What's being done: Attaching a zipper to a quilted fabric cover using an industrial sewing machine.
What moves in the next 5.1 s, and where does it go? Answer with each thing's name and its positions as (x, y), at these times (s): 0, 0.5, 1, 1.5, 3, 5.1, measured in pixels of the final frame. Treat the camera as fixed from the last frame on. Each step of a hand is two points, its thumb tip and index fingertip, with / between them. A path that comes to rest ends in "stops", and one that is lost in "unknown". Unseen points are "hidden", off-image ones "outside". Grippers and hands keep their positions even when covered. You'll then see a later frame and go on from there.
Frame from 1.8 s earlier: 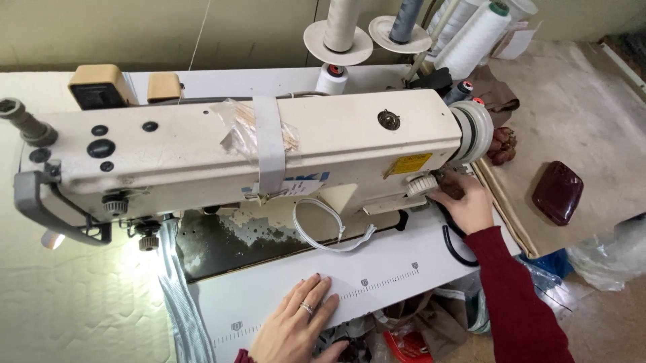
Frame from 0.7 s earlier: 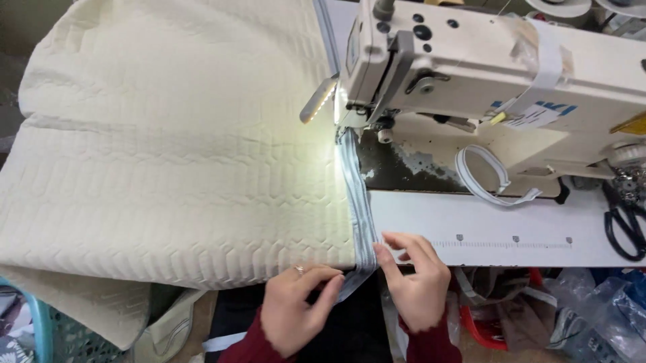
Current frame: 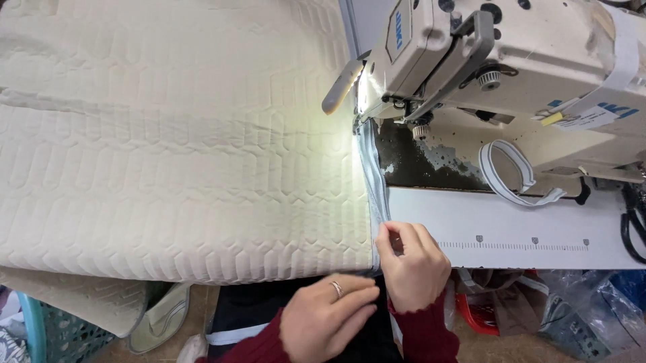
cream quilted fabric cover: (182, 146) (188, 141) (190, 140) (183, 129) (201, 101) (185, 152)
long grey-blue zipper tape: (378, 202) (371, 208) (368, 208) (368, 199) (367, 148) (398, 247)
left hand: (373, 307)/(379, 291) (350, 242)/(354, 220) (352, 240)/(365, 223) (338, 243)/(359, 227) (371, 39)/(357, 31) (386, 263)/(429, 266)
right hand: (388, 225)/(386, 231) (376, 237)/(369, 234) (371, 240)/(365, 234) (354, 248)/(360, 240) (356, 169)/(359, 149) (473, 351)/outside

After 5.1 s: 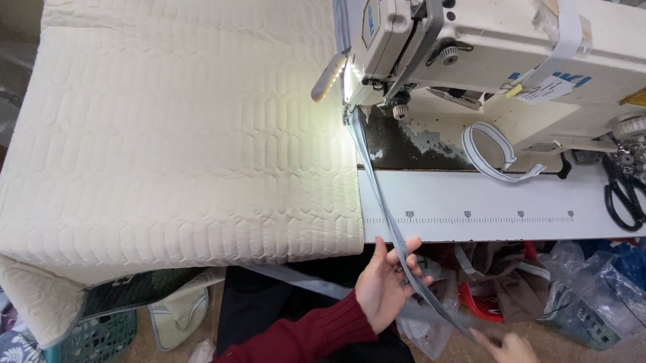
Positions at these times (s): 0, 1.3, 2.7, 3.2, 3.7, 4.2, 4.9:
long grey-blue zipper tape: (394, 232) (376, 222) (373, 233) (382, 250) (383, 254) (383, 256) (383, 260)
left hand: (379, 238)/(420, 240) (383, 288)/(386, 277) (381, 292)/(386, 265) (397, 326)/(408, 303) (386, 329)/(401, 304) (383, 334)/(394, 294) (392, 336)/(401, 315)
right hand: (472, 327)/(481, 351) (382, 217)/(388, 227) (443, 288)/(443, 292) (401, 318)/(409, 314) (401, 301)/(402, 312) (393, 293)/(396, 295) (397, 314)/(401, 317)

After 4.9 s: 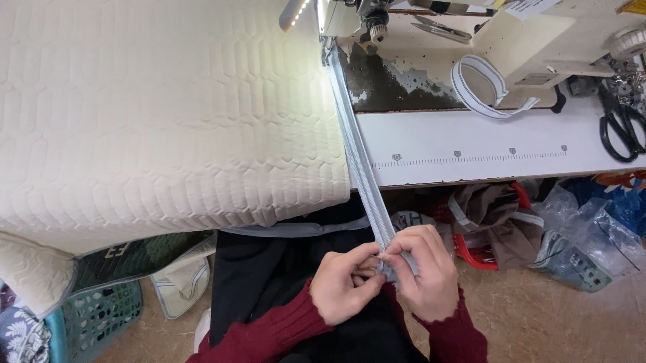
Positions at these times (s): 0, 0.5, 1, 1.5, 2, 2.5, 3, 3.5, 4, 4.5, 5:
long grey-blue zipper tape: (371, 202) (371, 205) (372, 206) (373, 210) (378, 218) (382, 224) (386, 226) (378, 225) (376, 204) (372, 203) (374, 217)
left hand: (383, 276)/(391, 254) (385, 281)/(396, 277) (389, 286)/(398, 263) (393, 296)/(393, 298) (399, 309)/(380, 316) (407, 319)/(389, 327) (425, 331)/(418, 334) (408, 255)/(413, 265) (352, 186)/(363, 195) (355, 197)/(366, 203) (398, 276)/(385, 287)
right hand: (386, 251)/(391, 254) (389, 265)/(394, 269) (391, 255)/(396, 254) (408, 282)/(411, 288) (423, 312)/(424, 311) (427, 316)/(424, 311) (424, 317)/(429, 325) (524, 328)/(521, 330) (598, 323)/(600, 329) (489, 279)/(498, 289) (455, 257)/(456, 250)

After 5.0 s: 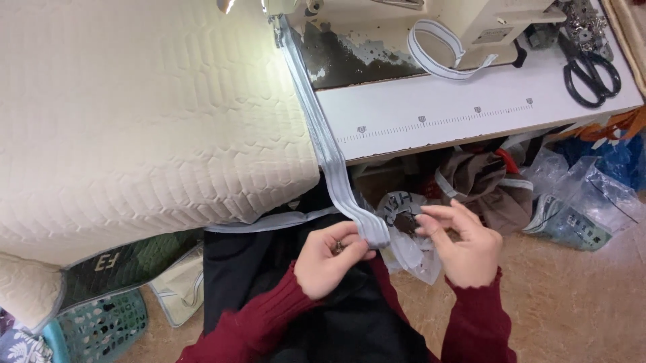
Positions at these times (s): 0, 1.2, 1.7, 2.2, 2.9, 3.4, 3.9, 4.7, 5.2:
long grey-blue zipper tape: (339, 187) (339, 189) (338, 189) (340, 187) (349, 182) (350, 181) (323, 130) (325, 111) (307, 108)
left hand: (368, 241)/(357, 254) (362, 230)/(366, 236) (366, 241)/(371, 232) (371, 250)/(377, 242) (373, 262)/(378, 263) (374, 263)/(380, 260) (375, 252)/(375, 261) (314, 161)/(311, 151) (295, 132)/(294, 121)
right hand: (422, 216)/(423, 209) (370, 240)/(370, 244) (373, 233)/(375, 231) (415, 244)/(416, 246) (366, 223)/(370, 213) (428, 207)/(428, 210) (315, 141)/(321, 135) (336, 130)/(337, 136) (319, 134)/(312, 137)

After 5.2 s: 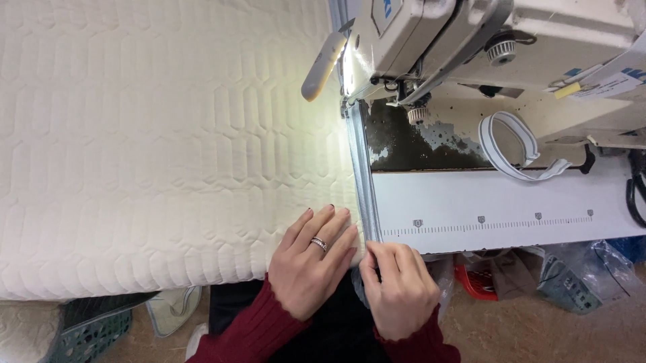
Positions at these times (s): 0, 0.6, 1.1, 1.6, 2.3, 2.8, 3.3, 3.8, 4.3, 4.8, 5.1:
cream quilted fabric cover: (177, 151) (176, 153) (174, 151) (172, 132) (175, 133) (185, 127) (174, 116) (176, 142) (167, 139) (173, 134) (173, 134)
long grey-blue zipper tape: (367, 207) (363, 207) (361, 201) (357, 191) (352, 157) (351, 130) (368, 182) (394, 214) stops
short white striped strap: (507, 163) (507, 163) (507, 163) (507, 163) (507, 163) (507, 163) (507, 163) (507, 163) (507, 163) (331, 339) (287, 251)
left hand: (354, 243)/(355, 228) (352, 243)/(362, 228) (344, 243)/(353, 225) (343, 89)/(337, 66) (353, 33)/(333, 21) outside outside (177, 122)/(157, 65) (339, 299)/(338, 261) outside/(332, 274) (255, 306)/(255, 284)
right hand: (379, 243)/(370, 245) (368, 248)/(361, 246) (353, 254)/(354, 247) (346, 252)/(347, 250) (345, 193)/(343, 181) (354, 151)/(347, 131) (355, 157)/(350, 131) (407, 190)/(406, 185) (500, 189)/(505, 185) (378, 340)/(357, 331) (349, 218)/(336, 210)

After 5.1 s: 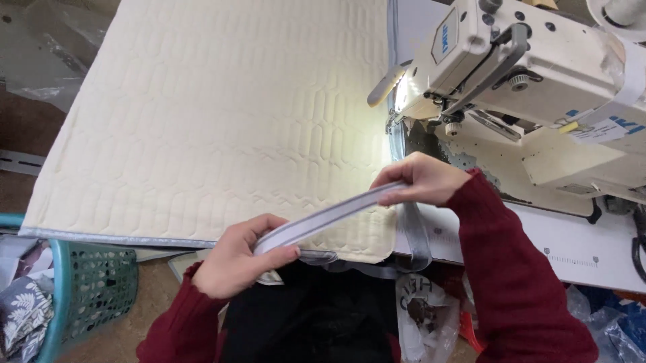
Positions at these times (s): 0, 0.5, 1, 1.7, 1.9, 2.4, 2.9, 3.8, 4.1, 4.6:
cream quilted fabric cover: (232, 131) (232, 131) (232, 131) (232, 131) (232, 131) (230, 126) (232, 127) (242, 123) (242, 122) (241, 117)
long grey-blue zipper tape: (414, 227) (414, 227) (414, 227) (409, 200) (409, 197) (408, 207) (406, 207) (411, 202) (400, 202) (396, 177)
short white striped strap: (328, 218) (312, 185) (349, 163) (270, 223) (272, 222) (281, 223) (282, 217) (294, 180) (294, 178) (299, 172)
left hand: (297, 251)/(298, 238) (245, 233)/(241, 209) (337, 203)/(342, 184) (381, 153)/(379, 156) (383, 145)/(380, 149) (386, 146)/(380, 148) (385, 145)/(379, 147) (380, 134)/(377, 140) (378, 132)/(377, 141) (384, 136)/(380, 143)
right hand: (381, 205)/(370, 199) (384, 139)/(387, 135) (384, 148)/(405, 141) (399, 147)/(401, 147) (402, 143)/(403, 141) (396, 152)/(394, 149) (395, 155)/(394, 152) (413, 143)/(406, 146) (397, 151)/(393, 150) (391, 149)/(394, 149)

